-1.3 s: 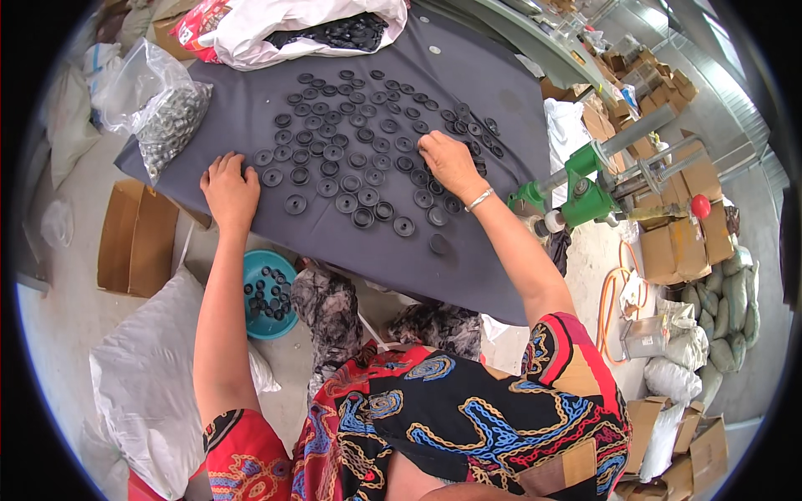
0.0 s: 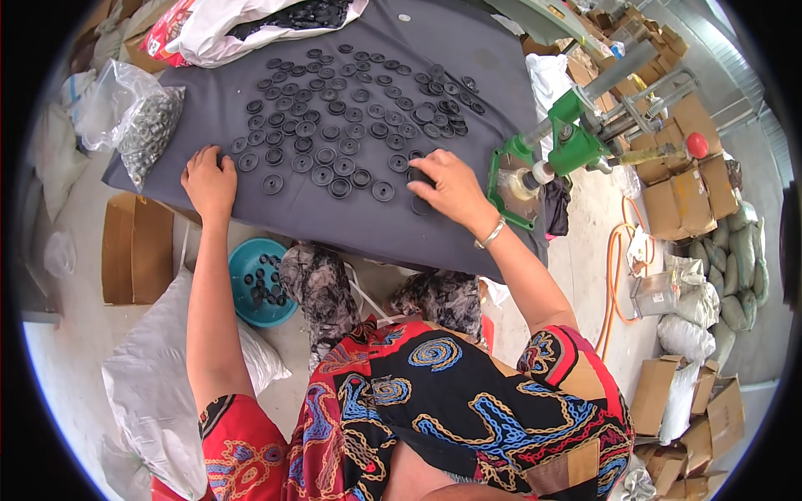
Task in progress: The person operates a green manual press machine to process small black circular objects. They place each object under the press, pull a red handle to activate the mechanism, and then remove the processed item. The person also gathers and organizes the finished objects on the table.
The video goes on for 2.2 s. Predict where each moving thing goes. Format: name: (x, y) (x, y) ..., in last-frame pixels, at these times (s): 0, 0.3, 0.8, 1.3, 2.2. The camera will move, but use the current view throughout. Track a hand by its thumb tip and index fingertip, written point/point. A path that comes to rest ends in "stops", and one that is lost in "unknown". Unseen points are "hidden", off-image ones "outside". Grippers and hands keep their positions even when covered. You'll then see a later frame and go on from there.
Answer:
black round button: (417, 177) (425, 175) (443, 212) stops
black round button: hidden hidden hidden (417, 207) (389, 213)
right hand: (417, 184)/(417, 164) (421, 188)/(422, 167) (435, 223)/(441, 200) (423, 208)/(421, 193) (448, 158)/(452, 148)

